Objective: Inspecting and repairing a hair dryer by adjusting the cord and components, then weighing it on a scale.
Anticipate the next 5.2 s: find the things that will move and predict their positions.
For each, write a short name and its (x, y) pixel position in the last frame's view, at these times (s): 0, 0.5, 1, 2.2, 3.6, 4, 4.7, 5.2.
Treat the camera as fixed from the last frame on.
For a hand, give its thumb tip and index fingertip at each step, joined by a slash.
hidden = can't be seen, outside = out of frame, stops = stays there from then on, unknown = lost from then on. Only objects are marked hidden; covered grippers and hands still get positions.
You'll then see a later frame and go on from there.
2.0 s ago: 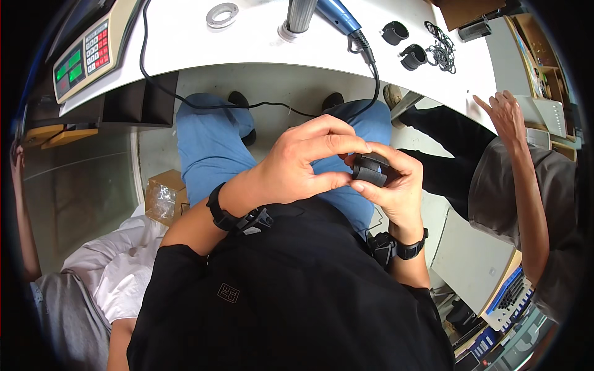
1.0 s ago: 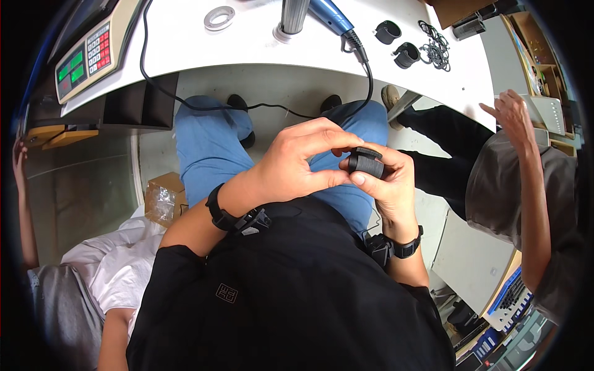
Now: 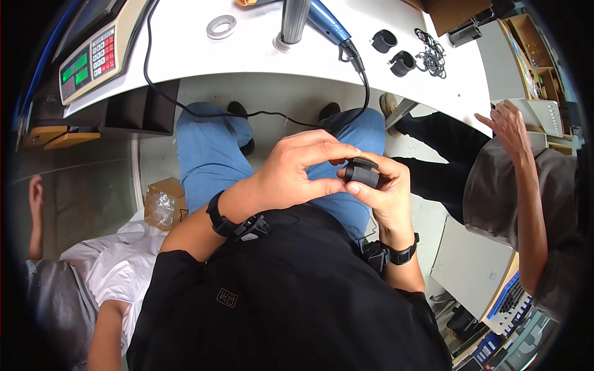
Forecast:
black plastic sleeve ring: (362, 173) (354, 176) (349, 173) (352, 171) (351, 173) (351, 173) stops

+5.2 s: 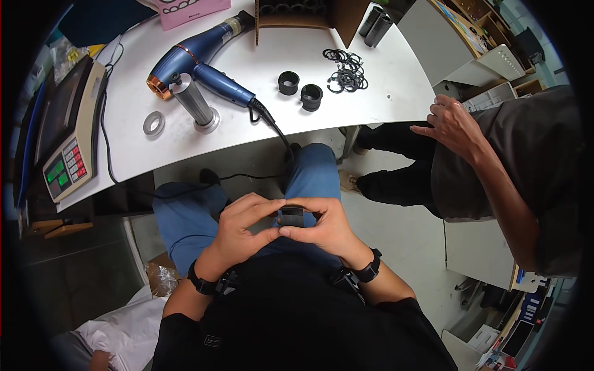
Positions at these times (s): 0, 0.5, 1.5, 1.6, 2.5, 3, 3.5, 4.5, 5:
black plastic sleeve ring: (291, 216) (290, 216) (285, 219) (286, 219) (288, 210) (283, 214) (280, 216) (286, 208) (281, 210)
right hand: (282, 232)/(278, 208) (280, 232)/(276, 208) (276, 234)/(272, 208) (276, 234)/(271, 207) (275, 229)/(268, 200) (274, 235)/(263, 203) (271, 235)/(265, 212) (291, 218)/(270, 200) (270, 226)/(266, 193)

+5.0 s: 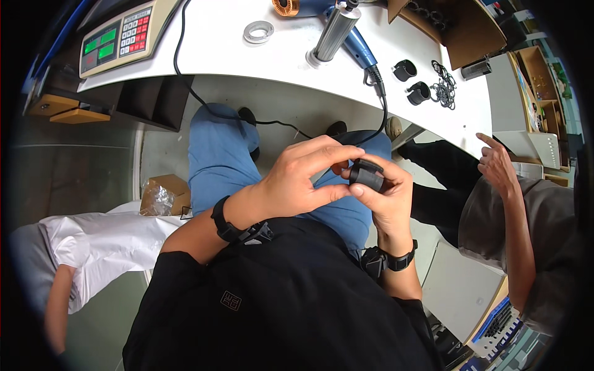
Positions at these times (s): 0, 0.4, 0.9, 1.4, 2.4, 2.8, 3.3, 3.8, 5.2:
black plastic sleeve ring: (367, 175) (364, 178) (362, 183) (364, 180) (363, 175) (364, 171) (363, 150) (403, 93) (373, 25)
left hand: (349, 190)/(363, 149) (346, 191)/(361, 154) (342, 191)/(360, 158) (342, 191)/(361, 157) (347, 192)/(356, 149) (339, 183)/(352, 141) (343, 167)/(349, 127) (335, 73)/(323, 38) (353, 60)/(345, 38)
right hand: (352, 186)/(355, 153) (346, 192)/(347, 157) (344, 198)/(350, 155) (343, 199)/(347, 155) (351, 189)/(344, 159) (343, 186)/(351, 147) (348, 162)/(344, 133) (385, 103)/(390, 75) (378, 46)/(368, 26)

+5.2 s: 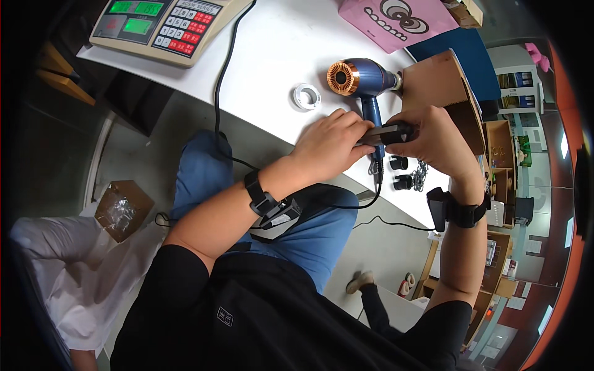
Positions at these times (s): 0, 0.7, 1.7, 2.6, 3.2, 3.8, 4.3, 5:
black plastic sleeve ring: (401, 133) (398, 133) (394, 133) (391, 134) (374, 138) (363, 140) (362, 140) (357, 139)
left hand: (371, 151)/(370, 129) (370, 152)/(370, 130) (369, 151)/(369, 131) (369, 154)/(370, 124) (345, 129)/(361, 110) (342, 123)/(359, 108) stops
right hand: (398, 152)/(396, 131) (385, 160)/(392, 126) (402, 145)/(404, 119) (395, 146)/(397, 121) (381, 146)/(383, 124) (367, 152)/(371, 132) (359, 146)/(369, 135) (360, 144)/(369, 138)

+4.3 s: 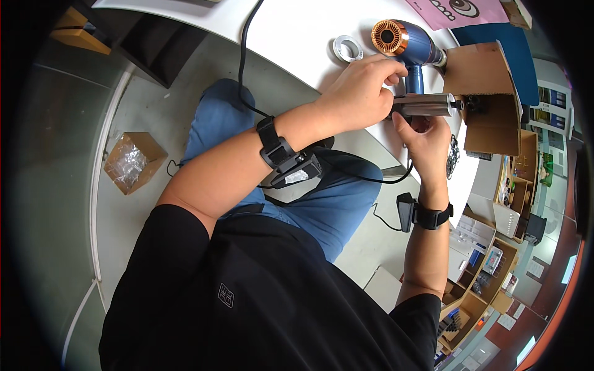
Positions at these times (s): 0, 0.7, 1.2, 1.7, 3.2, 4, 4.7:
black plastic sleeve ring: (435, 164) (435, 164) (435, 164) (439, 165) (473, 108) (448, 105) (448, 105)
left hand: (384, 87)/(401, 75) (381, 83)/(402, 74) (372, 84)/(393, 74) (367, 80)/(390, 69) (406, 115)/(405, 90) (409, 118)/(411, 94) (406, 116)/(407, 94)
right hand: (395, 114)/(407, 105) (397, 111)/(407, 108) (472, 175)/(477, 165) (426, 170)/(435, 151) (452, 111)/(456, 88) (427, 121)/(434, 101) (422, 126)/(429, 96)

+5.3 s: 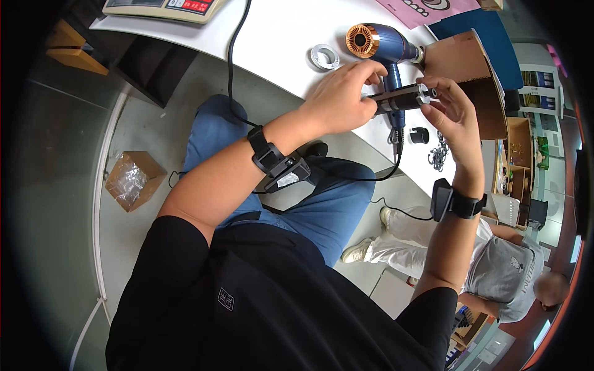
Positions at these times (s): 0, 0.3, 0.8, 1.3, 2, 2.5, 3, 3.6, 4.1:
black plastic sleeve ring: (412, 96) (392, 102) (389, 104) (389, 103) (391, 100) (391, 100) (391, 100) (391, 100) hidden
black plastic sleeve ring: (420, 135) (420, 135) (420, 135) (420, 135) (420, 135) (422, 136) (423, 135) (461, 105) (437, 90)
left hand: (368, 96)/(382, 76) (366, 93)/(376, 74) (367, 92)/(379, 73) (367, 93)/(380, 72) (365, 90)/(378, 72) (358, 88)/(375, 72) (377, 105)/(386, 80) (391, 113)/(387, 84) (396, 115)/(395, 86)
right hand: (419, 109)/(421, 79) (399, 107)/(402, 84) (400, 108)/(405, 86) (388, 109)/(397, 97) (444, 139)/(450, 121) (414, 144)/(419, 127) (413, 142)/(417, 130) (442, 113)/(444, 95) (425, 108)/(430, 90)

